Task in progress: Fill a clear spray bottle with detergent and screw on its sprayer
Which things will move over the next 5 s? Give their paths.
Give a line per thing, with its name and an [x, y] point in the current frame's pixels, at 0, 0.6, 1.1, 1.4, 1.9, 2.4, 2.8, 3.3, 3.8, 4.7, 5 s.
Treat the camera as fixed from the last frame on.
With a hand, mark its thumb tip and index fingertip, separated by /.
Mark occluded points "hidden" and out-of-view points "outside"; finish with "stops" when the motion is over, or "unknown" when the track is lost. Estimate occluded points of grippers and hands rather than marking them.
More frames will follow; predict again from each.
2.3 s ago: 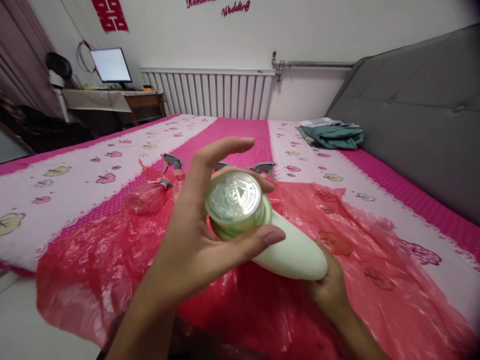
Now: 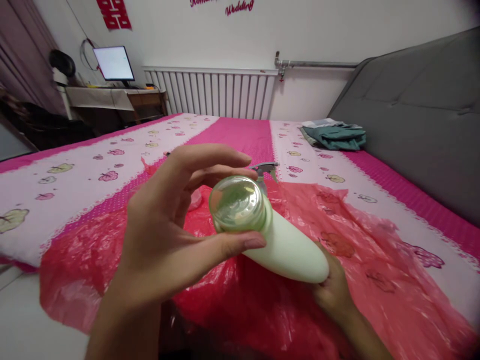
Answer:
white detergent jug with green cap: [277, 242] [294, 251] [293, 254] [279, 260] [277, 242] [280, 240] [289, 227] [294, 246] [292, 246] [300, 256] [303, 257]
left hand: [268, 242]/[254, 163] [291, 202]/[284, 197] [294, 213]/[276, 189] [252, 274]/[256, 231] [280, 224]/[241, 176] [258, 238]/[251, 143] [304, 232]/[288, 145] [308, 219]/[268, 152] [294, 222]/[266, 155] [306, 235]/[264, 196] [313, 231]/[264, 184]
right hand: [294, 266]/[289, 255] [297, 261]/[294, 250] [298, 264]/[294, 254] [294, 272]/[290, 258] [294, 263]/[291, 252] [295, 255]/[294, 248] [302, 254]/[297, 243] [300, 259]/[295, 252] [298, 257]/[294, 249] [294, 264]/[291, 256] [296, 260]/[292, 255]

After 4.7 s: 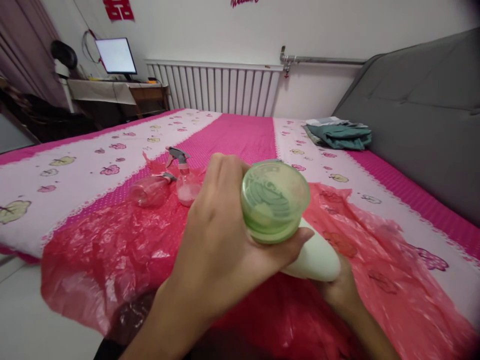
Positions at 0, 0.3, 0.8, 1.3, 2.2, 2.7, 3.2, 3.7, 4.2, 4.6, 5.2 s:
white detergent jug with green cap: [305, 254] [309, 255] [307, 250] [301, 250] [293, 241] [298, 249] [300, 251] [293, 241] [306, 266] [302, 280] [304, 280]
left hand: [315, 233]/[271, 191] [323, 228]/[273, 178] [305, 229]/[285, 183] [282, 247]/[284, 192] [283, 222]/[280, 165] [322, 223]/[265, 169] [285, 250]/[301, 183] [293, 250]/[269, 162] [293, 292]/[307, 191] [303, 342]/[343, 265] [303, 339]/[308, 258]
right hand: [297, 262]/[294, 254] [299, 258]/[295, 253] [298, 261]/[296, 254] [298, 261]/[293, 255] [300, 258]/[295, 247] [301, 256]/[295, 244] [296, 259]/[294, 251] [296, 259]/[289, 251] [298, 255]/[292, 245] [294, 260]/[297, 265] [293, 275]/[297, 272]

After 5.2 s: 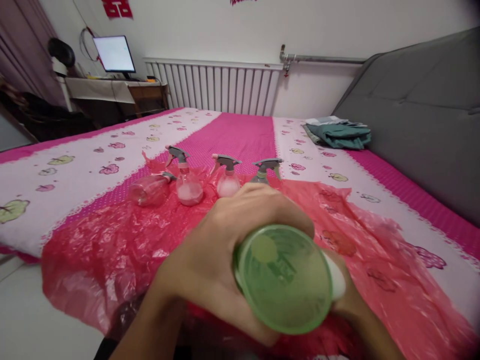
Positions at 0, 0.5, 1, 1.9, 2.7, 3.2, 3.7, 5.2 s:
white detergent jug with green cap: [304, 278] [303, 258] [302, 223] [376, 208] [364, 206] [365, 207] [371, 204] [371, 204]
clear pink spray bottle with grey sprayer: [187, 184] [187, 184] [187, 182] [187, 181] [190, 189] [239, 211] [247, 221] [259, 230]
left hand: [304, 337]/[309, 256] [306, 274]/[314, 221] [213, 177]/[215, 146] [200, 190]/[182, 176] [198, 199]/[183, 181] [239, 232]/[237, 198] [247, 245]/[248, 210] [263, 258]/[264, 213]
right hand: [292, 273]/[297, 271] [296, 267]/[293, 254] [311, 251]/[324, 253] [374, 217]/[379, 231] [359, 221]/[370, 223] [362, 221]/[388, 229] [353, 241]/[409, 234] [268, 214]/[266, 205]

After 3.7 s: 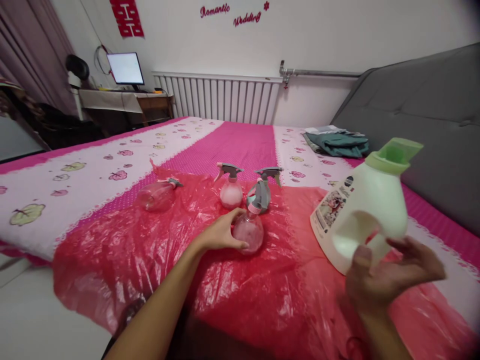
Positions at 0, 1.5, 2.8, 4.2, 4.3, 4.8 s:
clear pink spray bottle with grey sprayer: [250, 226] [261, 234] stops
left hand: [250, 249]/[250, 215] [265, 261]/[266, 218] [260, 222]/[264, 221] [258, 223]/[264, 213] [258, 224]/[264, 216] [258, 223]/[263, 221]
right hand: [349, 245]/[401, 239] [269, 219]/[268, 211] [269, 226]/[266, 216] [264, 223]/[258, 213] [262, 224]/[259, 213] [268, 226]/[264, 214]

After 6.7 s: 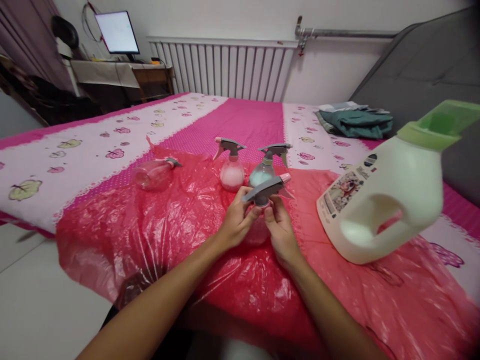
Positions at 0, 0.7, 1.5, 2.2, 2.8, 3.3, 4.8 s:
right hand: [265, 205]/[258, 197] [269, 203]/[262, 190] [264, 206]/[258, 198] [273, 204]/[258, 193] [264, 206]/[261, 195] [265, 209]/[265, 188] [266, 209]/[263, 191]

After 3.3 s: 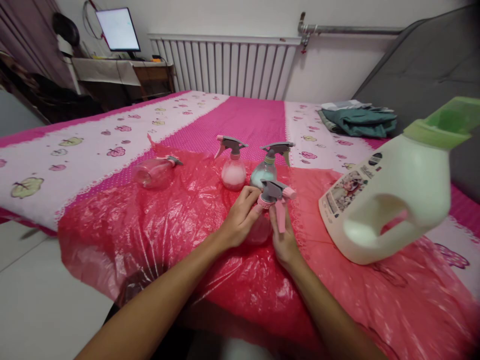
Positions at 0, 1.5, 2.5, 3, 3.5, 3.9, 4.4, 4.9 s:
right hand: [267, 208]/[266, 187] [268, 208]/[265, 190] [270, 209]/[266, 189] [273, 201]/[268, 193] [271, 203]/[266, 190] [269, 206]/[264, 189] [275, 204]/[263, 194] [273, 204]/[265, 196]

